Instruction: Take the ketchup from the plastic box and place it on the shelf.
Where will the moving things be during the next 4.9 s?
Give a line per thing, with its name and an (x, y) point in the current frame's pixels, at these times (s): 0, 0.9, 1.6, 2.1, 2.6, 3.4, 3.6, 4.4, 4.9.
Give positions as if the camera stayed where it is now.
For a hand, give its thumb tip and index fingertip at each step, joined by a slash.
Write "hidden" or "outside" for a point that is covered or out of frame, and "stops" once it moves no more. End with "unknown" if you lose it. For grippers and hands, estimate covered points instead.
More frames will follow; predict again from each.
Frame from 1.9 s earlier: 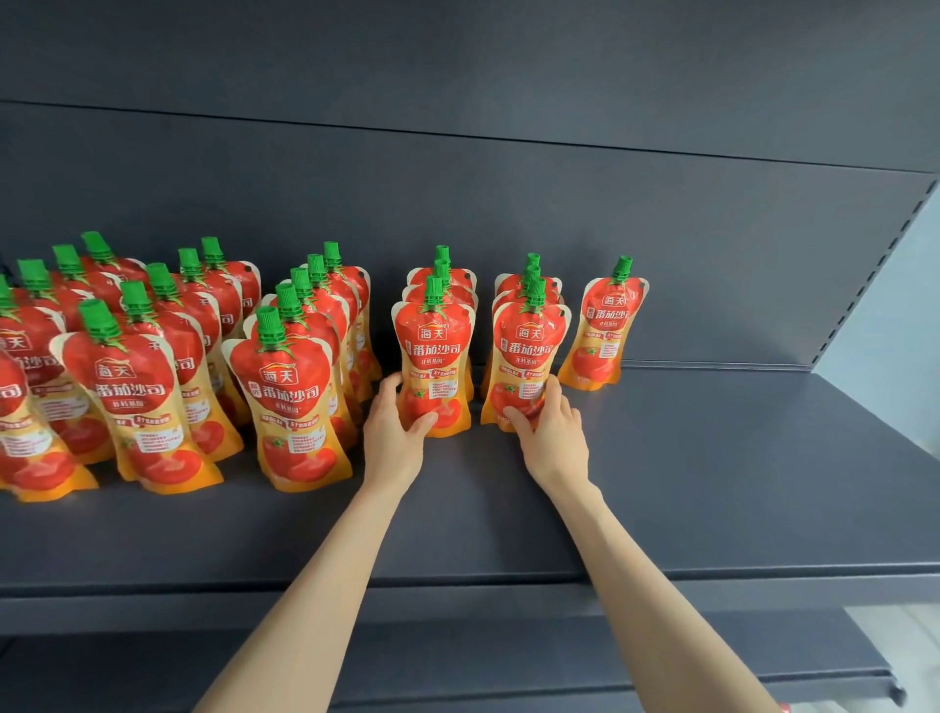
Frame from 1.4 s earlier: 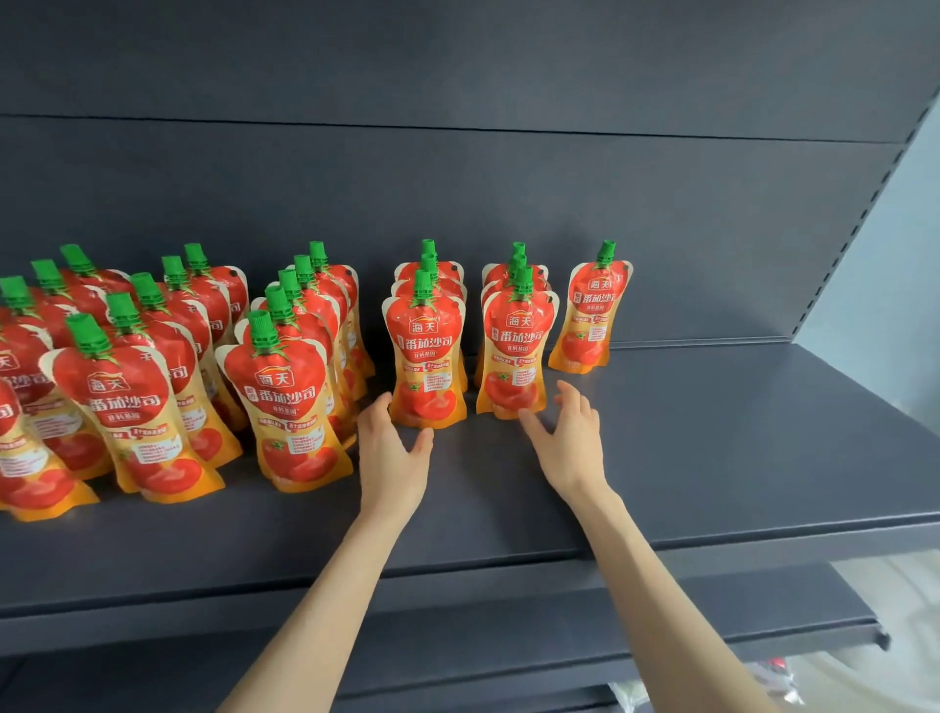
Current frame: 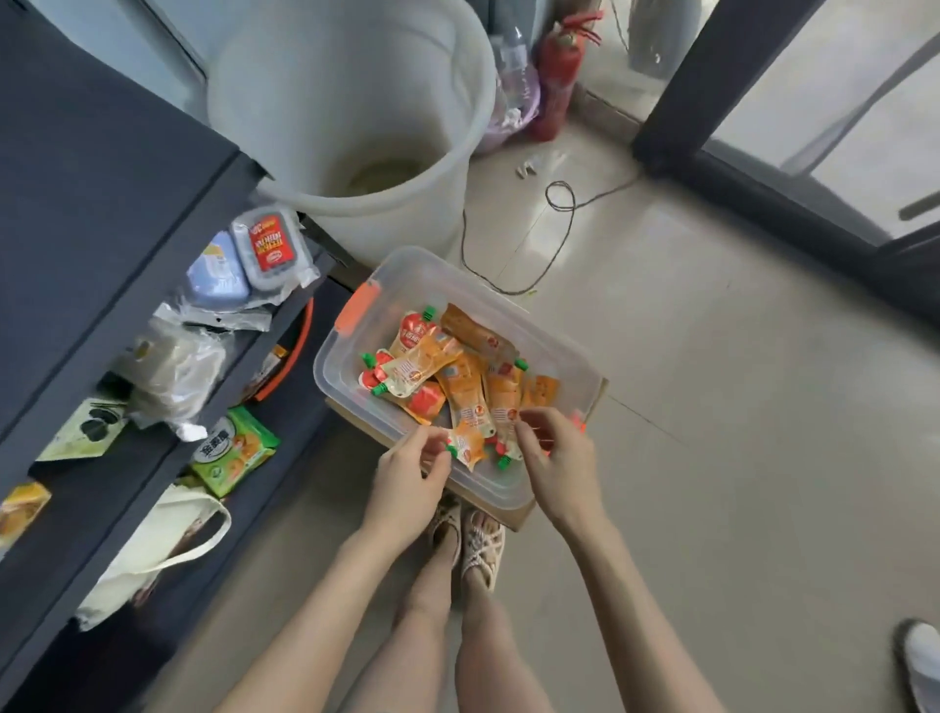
ketchup pouch with green cap: (467, 404) (457, 413) (476, 392) (449, 426) outside hidden hidden hidden hidden
ketchup pouch with green cap: (421, 362) (421, 362) (428, 368) (357, 426) outside hidden hidden hidden hidden
left hand: (447, 449)/(453, 437) (442, 403)/(453, 384) (437, 363)/(426, 356) (378, 437)/(341, 407) outside unknown
right hand: (518, 418)/(509, 416) (467, 395)/(485, 398) (486, 395)/(492, 406) (447, 466)/(446, 438) outside/(129, 668) unknown

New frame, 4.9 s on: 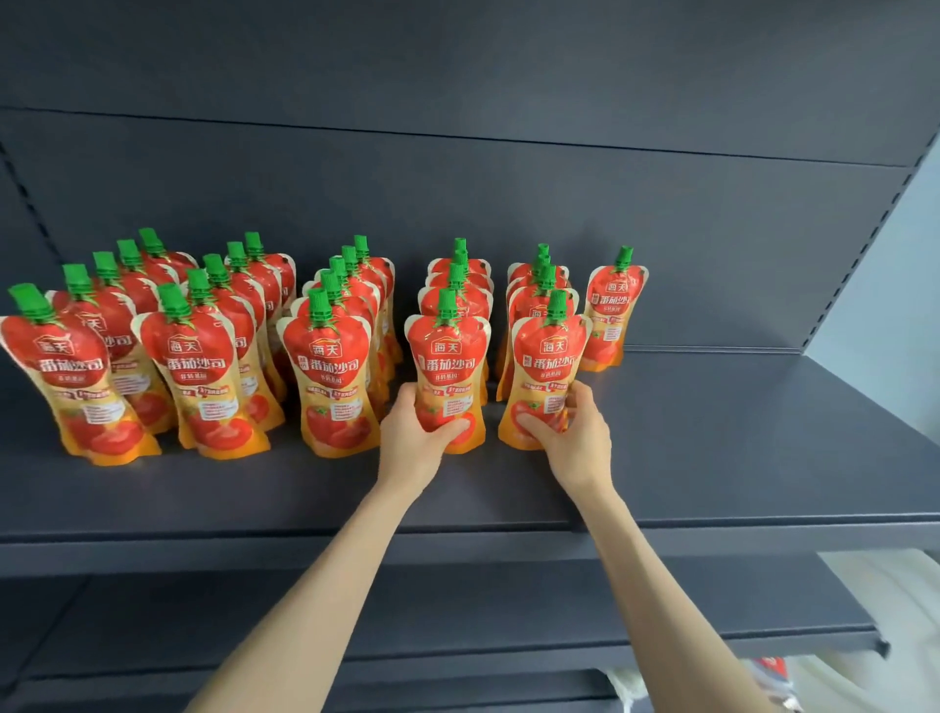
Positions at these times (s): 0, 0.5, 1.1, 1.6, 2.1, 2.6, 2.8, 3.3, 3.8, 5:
ketchup pouch with green cap: (545, 376) (538, 366) (540, 360) (538, 336) stops
ketchup pouch with green cap: (448, 378) (452, 367) (452, 361) (455, 334) stops
left hand: (469, 415)/(434, 382) (460, 414)/(428, 385) (457, 409)/(425, 379) (462, 444)/(434, 407) outside/(747, 712) outside outside outside outside outside
right hand: (517, 411)/(554, 383) (513, 411)/(555, 382) (517, 402)/(557, 379) (548, 436)/(573, 412) outside outside outside outside outside outside

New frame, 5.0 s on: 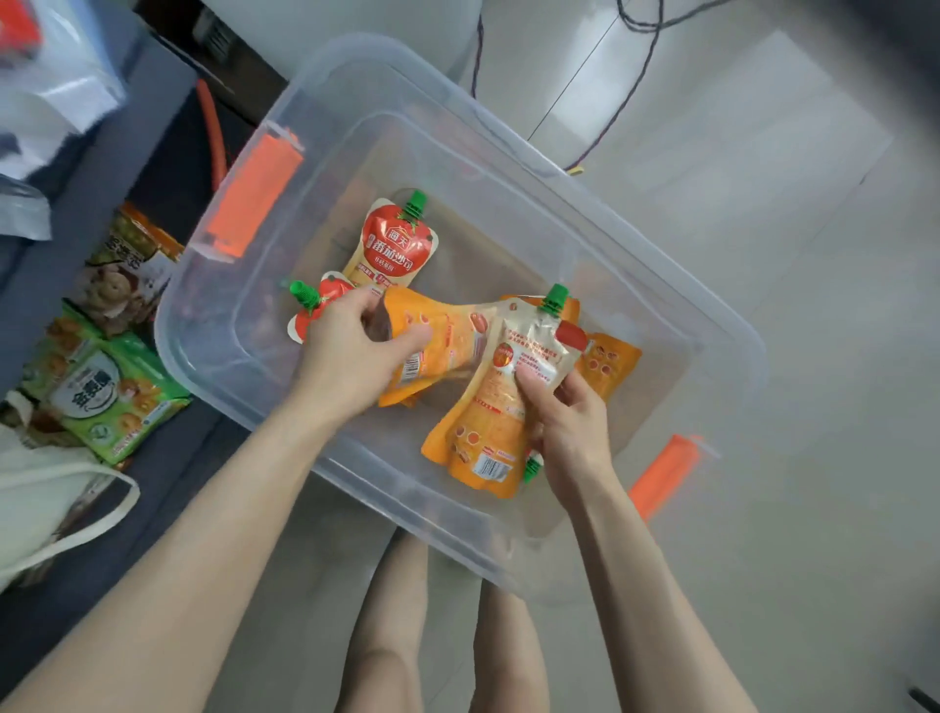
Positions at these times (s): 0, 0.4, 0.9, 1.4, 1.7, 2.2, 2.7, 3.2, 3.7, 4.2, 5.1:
ketchup pouch with green cap: (510, 394) (542, 616) hidden hidden hidden hidden hidden hidden hidden hidden hidden
ketchup pouch with green cap: (439, 341) (358, 592) hidden hidden hidden hidden hidden hidden hidden hidden hidden
left hand: (429, 327)/(404, 325) outside/(405, 628) unknown
right hand: (518, 366)/(517, 355) (510, 562)/(490, 552) unknown

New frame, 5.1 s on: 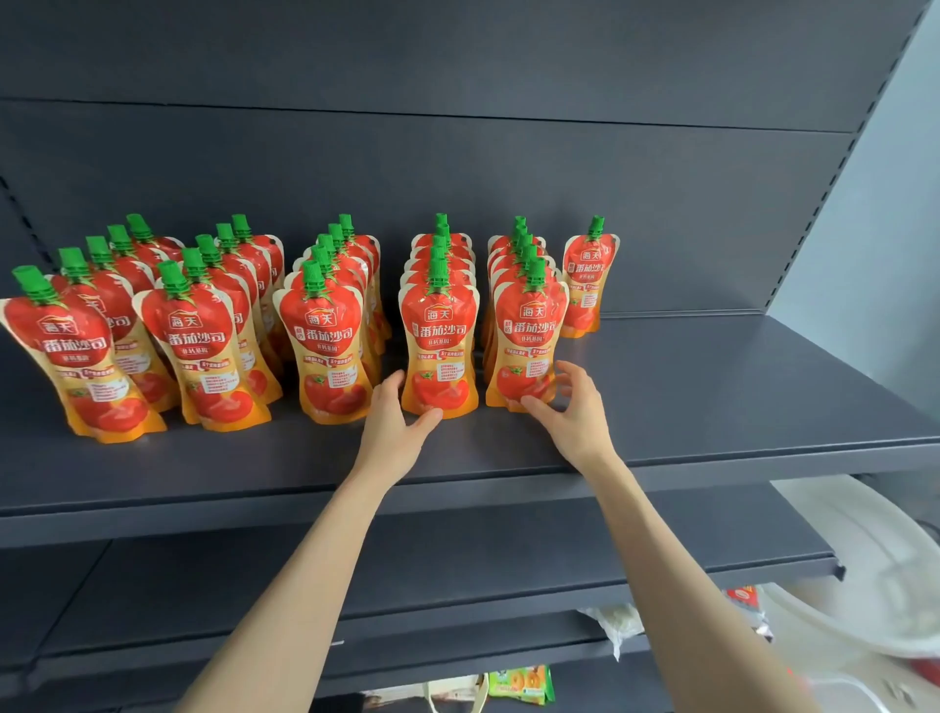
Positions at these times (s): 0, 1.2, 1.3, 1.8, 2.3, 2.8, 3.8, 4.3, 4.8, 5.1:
left hand: (442, 405)/(410, 369) outside outside outside outside outside outside outside outside outside
right hand: (522, 394)/(554, 364) outside outside outside outside outside outside outside outside outside

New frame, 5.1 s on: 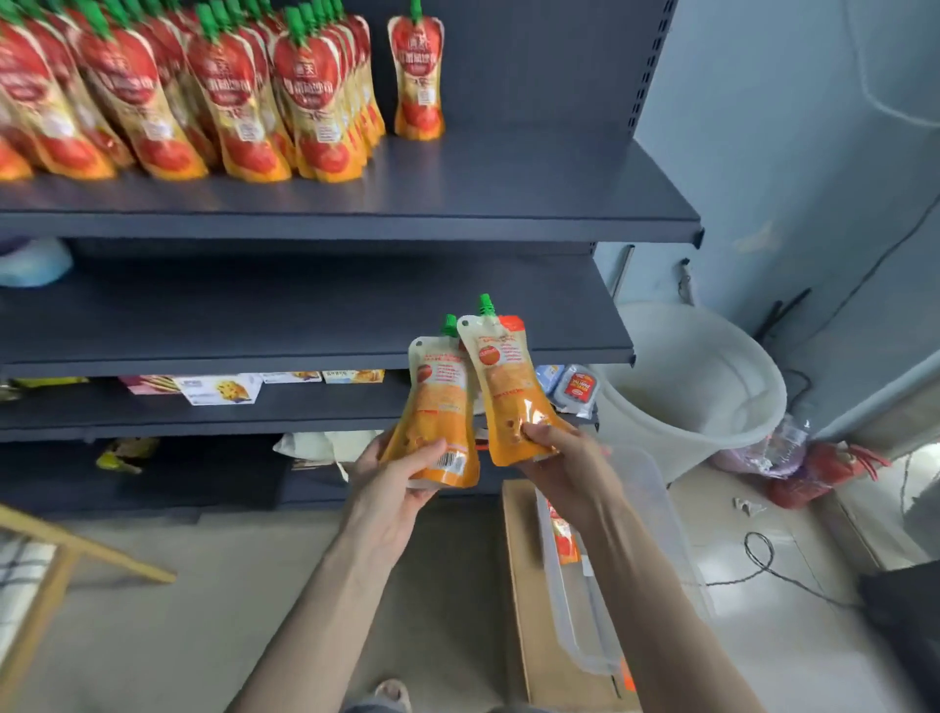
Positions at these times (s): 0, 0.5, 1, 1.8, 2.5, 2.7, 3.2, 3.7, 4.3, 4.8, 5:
ketchup pouch with green cap: (438, 412) (321, 287) (339, 144) (408, 101) (410, 87) (412, 86) (414, 79) (419, 82) (416, 78) (383, 18) (383, 18)
ketchup pouch with green cap: (511, 388) (401, 279) (415, 148) (463, 98) (483, 100) (483, 98) (485, 100) (485, 101) (482, 98) (430, 107) (419, 110)
left hand: (444, 443)/(422, 424) (334, 314)/(335, 288) (318, 143)/(355, 144) (398, 82)/(415, 96) (429, 78)/(400, 73) (425, 92)/(400, 75) (426, 97)/(408, 83) (422, 106)/(407, 93) (417, 116)/(391, 99) (345, 137)/(339, 129) (321, 128)/(294, 116)
right hand: (515, 433)/(513, 412) (402, 328)/(409, 289) (458, 143)/(417, 156) (481, 96)/(457, 106) (466, 105)/(486, 107) (457, 109)/(488, 95) (470, 114)/(482, 105) (469, 116)/(481, 105) (467, 111)/(484, 102) (419, 121)/(431, 110) (406, 127)/(422, 118)

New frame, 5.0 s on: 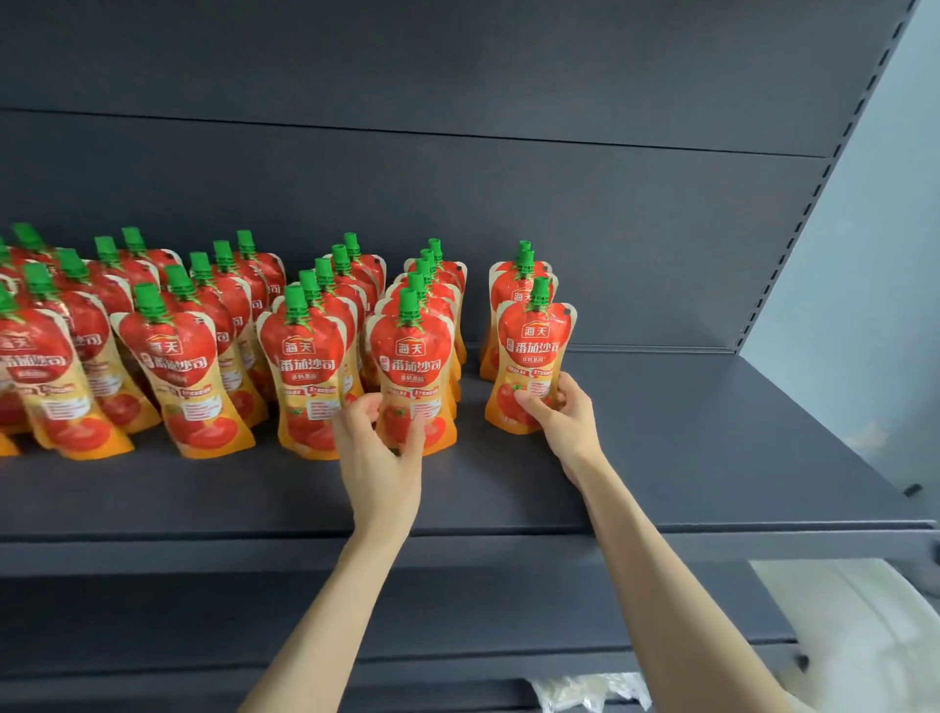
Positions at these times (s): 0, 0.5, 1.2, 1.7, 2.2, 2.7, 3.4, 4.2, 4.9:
ketchup pouch with green cap: (529, 365) (525, 357) (519, 344) stops
left hand: (418, 410)/(382, 393) (425, 413)/(383, 383) (423, 416)/(387, 387) (441, 478)/(415, 440) outside outside outside outside outside
right hand: (515, 387)/(531, 372) (515, 380)/(545, 369) (508, 368)/(534, 370) (557, 434)/(565, 422) outside outside outside outside outside

